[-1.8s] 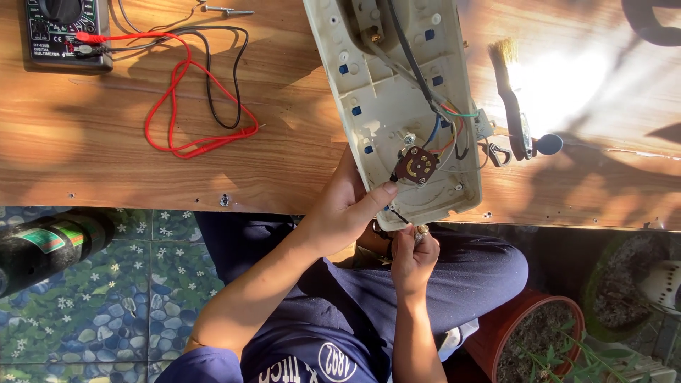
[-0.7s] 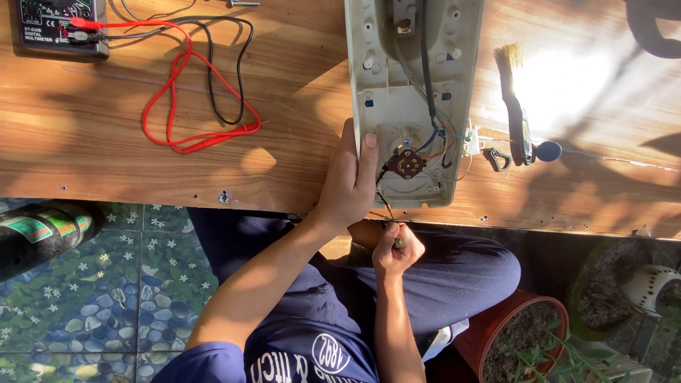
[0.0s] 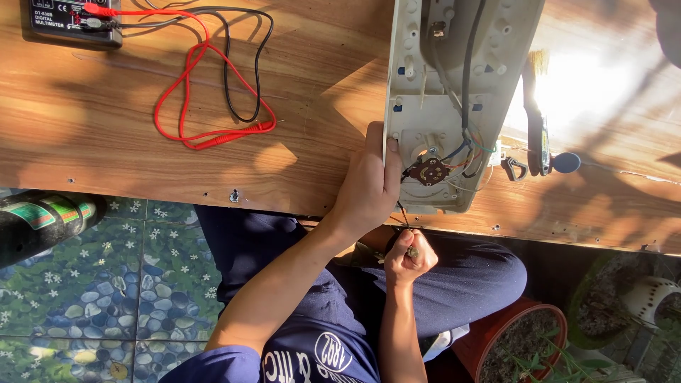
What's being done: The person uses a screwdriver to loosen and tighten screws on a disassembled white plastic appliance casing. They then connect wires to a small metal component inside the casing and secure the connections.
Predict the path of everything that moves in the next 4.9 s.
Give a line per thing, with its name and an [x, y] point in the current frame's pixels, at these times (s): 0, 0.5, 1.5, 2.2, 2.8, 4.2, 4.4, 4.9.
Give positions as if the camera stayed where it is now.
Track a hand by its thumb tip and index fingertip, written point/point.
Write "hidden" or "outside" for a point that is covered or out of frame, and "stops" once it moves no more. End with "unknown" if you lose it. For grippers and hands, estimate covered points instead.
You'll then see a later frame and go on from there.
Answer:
white plastic fan base casing: [445, 94] [445, 94] [445, 94] [445, 92] [445, 90] [463, 85] [451, 85] [453, 85]
clear-handled tester screwdriver: [412, 253] [411, 255] [410, 258] [408, 259] [406, 263] [448, 195] [450, 191] [444, 198]
left hand: [389, 143]/[399, 148] [391, 142]/[399, 147] [393, 141]/[399, 147] [391, 142]/[398, 148] [390, 143]/[398, 149] [352, 157]/[373, 102] [361, 155]/[365, 105] [369, 151]/[371, 148]
right hand: [412, 232]/[405, 255] [410, 234]/[405, 256] [410, 236]/[404, 257] [410, 238]/[403, 260] [405, 242]/[398, 266] [422, 184]/[422, 188] [421, 181]/[424, 171] [412, 191]/[422, 169]

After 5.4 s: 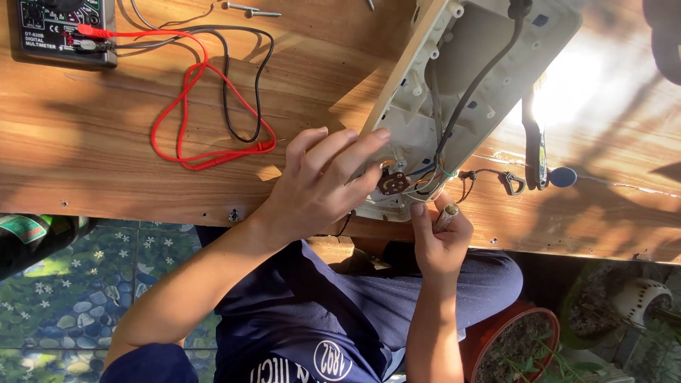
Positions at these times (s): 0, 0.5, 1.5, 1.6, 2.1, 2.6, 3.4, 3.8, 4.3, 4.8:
white plastic fan base casing: [458, 101] [475, 84] [479, 77] [479, 79] [484, 80] [487, 87] [478, 87] [481, 80] stops
clear-handled tester screwdriver: [446, 217] [443, 198] [436, 197] [437, 198] [435, 201] [437, 203] [440, 203] [438, 199] stops
left hand: [376, 164]/[371, 173] [374, 160]/[378, 161] [372, 169]/[381, 147] [367, 170]/[380, 151] [364, 161]/[386, 128] [359, 167]/[386, 143] [363, 164]/[384, 140] [379, 160]/[384, 147] [371, 158]/[374, 158] [373, 152]/[385, 139]
right hand: [414, 203]/[415, 185] [400, 192]/[408, 186] [403, 187]/[409, 174] [404, 187]/[409, 172] [405, 190]/[407, 188] [407, 193]/[412, 189] [409, 194]/[417, 184] [407, 191]/[410, 186] [406, 183]/[406, 177] [407, 183]/[407, 174]

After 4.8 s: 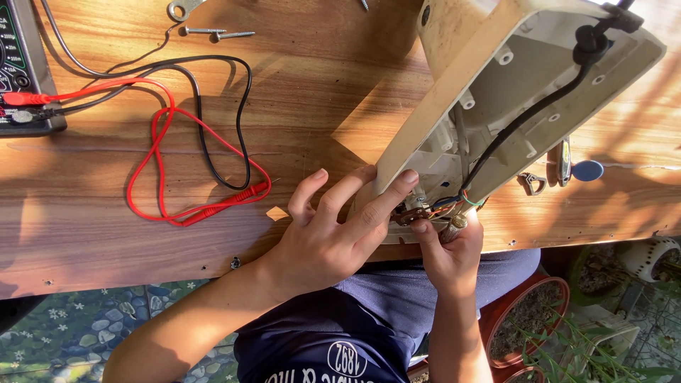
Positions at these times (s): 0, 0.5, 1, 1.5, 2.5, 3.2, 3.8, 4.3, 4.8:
white plastic fan base casing: [505, 104] [505, 102] [492, 116] [480, 141] [507, 225] [494, 173] [498, 123] [461, 166] [430, 141]
clear-handled tester screwdriver: [453, 228] [454, 227] [452, 224] [478, 253] [564, 261] [550, 233] [537, 211] [492, 218] [524, 208]
small gray wired pull switch: hidden hidden hidden [601, 261] [601, 261] [601, 261] [601, 261] [601, 261] [565, 263]
left hand: [386, 209]/[397, 189] [377, 204]/[396, 194] [387, 225]/[375, 198] [358, 235]/[356, 204] [394, 323]/[385, 266] [400, 289]/[389, 302] [405, 297]/[386, 273] [374, 242]/[375, 218] [356, 215]/[349, 212]
right hand: [423, 217]/[420, 200] [422, 217]/[419, 201] [420, 214]/[418, 201] [441, 233]/[458, 285] [543, 263]/[514, 248] [537, 234]/[517, 220] [527, 220]/[529, 168] [485, 217]/[461, 189] [497, 203]/[486, 170]

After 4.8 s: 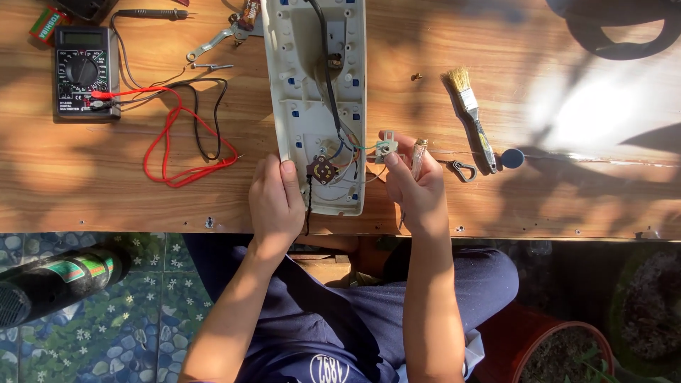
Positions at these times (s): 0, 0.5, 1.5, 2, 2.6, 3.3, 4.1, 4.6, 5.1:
white plastic fan base casing: [319, 101] [344, 102] stops
clear-handled tester screwdriver: [417, 162] [433, 185] [401, 200] [432, 233] [453, 256] [456, 256] [463, 259] stops
small gray wired pull switch: [386, 148] [412, 179] [395, 176] [382, 167] [389, 173] [363, 185] [372, 182] [383, 181] [363, 171]
dark pull cord with loop handle: [458, 169] [458, 169] [458, 169] [428, 197] [427, 203] [428, 207] stops
left hand: [283, 164]/[288, 174] [298, 185]/[273, 154] [366, 172]/[371, 173] [370, 168]/[364, 165] [383, 175]/[374, 177] [369, 168]/[361, 178] [375, 175]/[370, 180] [378, 179]/[374, 181] [361, 166]/[363, 167]
right hand: [391, 156]/[384, 136] [382, 189]/[409, 164] [369, 193]/[379, 182] [414, 224]/[410, 244] [435, 236]/[433, 265] [438, 236]/[448, 273] [444, 234]/[455, 273] [451, 236]/[444, 264] [446, 235]/[442, 263]

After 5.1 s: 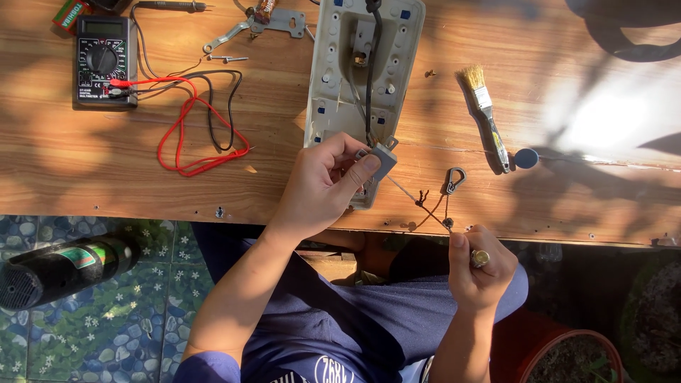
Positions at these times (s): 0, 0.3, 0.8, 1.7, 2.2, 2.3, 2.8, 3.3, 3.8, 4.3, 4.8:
clear-handled tester screwdriver: [480, 260] [485, 250] [565, 196] [444, 209] [448, 160] [447, 158] [437, 144] [442, 189] [434, 188] [432, 192] [431, 196]
small gray wired pull switch: [381, 160] [390, 169] [365, 157] [417, 186] [414, 149] [412, 149] [402, 148] [422, 168] [418, 168] [417, 171] [414, 172]
dark pull cord with loop handle: [446, 205] [445, 205] [485, 176] [476, 169] stops
left hand: [376, 159]/[377, 161] [386, 173]/[383, 171] [358, 163]/[356, 154] [395, 214]/[398, 190] [320, 214]/[325, 206] [284, 202]/[290, 197] [256, 195]/[264, 193] [298, 210]/[287, 200] [331, 195]/[317, 198] [332, 212]/[323, 222] [309, 209]/[303, 212]
right hand: [459, 232]/[453, 261] [462, 224]/[455, 249] [543, 168]/[542, 178] [412, 199]/[423, 175] [429, 157]/[420, 138] [435, 153]/[417, 143] [428, 137]/[405, 137] [442, 174]/[429, 164] [436, 176]/[420, 156] [435, 178]/[421, 157] [436, 180]/[423, 163]

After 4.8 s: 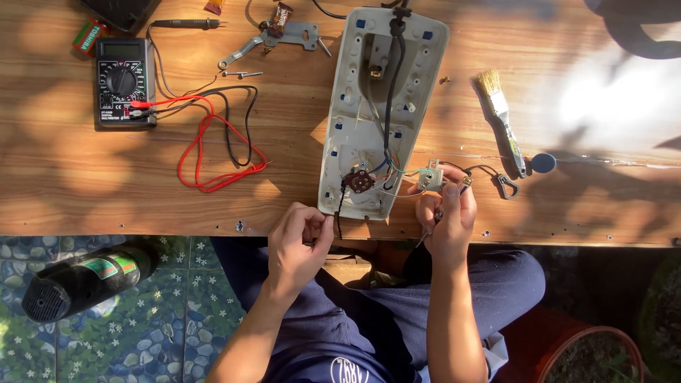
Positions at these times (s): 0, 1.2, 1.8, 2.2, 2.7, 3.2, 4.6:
clear-handled tester screwdriver: [449, 201] [450, 197] [453, 202] [446, 202] [455, 188] [441, 200] [434, 175]
small gray wired pull switch: [431, 178] [429, 175] [426, 186] [425, 198] [414, 181] [393, 164] [409, 151]
left hand: [328, 218]/[323, 221] [337, 219]/[318, 208] [421, 214]/[448, 192] [406, 183]/[434, 181] [395, 183]/[398, 169] [393, 169]/[379, 150] [374, 123]/[382, 118]
right hand: [454, 186]/[440, 168] [451, 179]/[440, 165] [434, 203]/[434, 182] [438, 203]/[425, 185] [455, 182]/[443, 162] [433, 206]/[439, 193] [416, 158]/[430, 147]

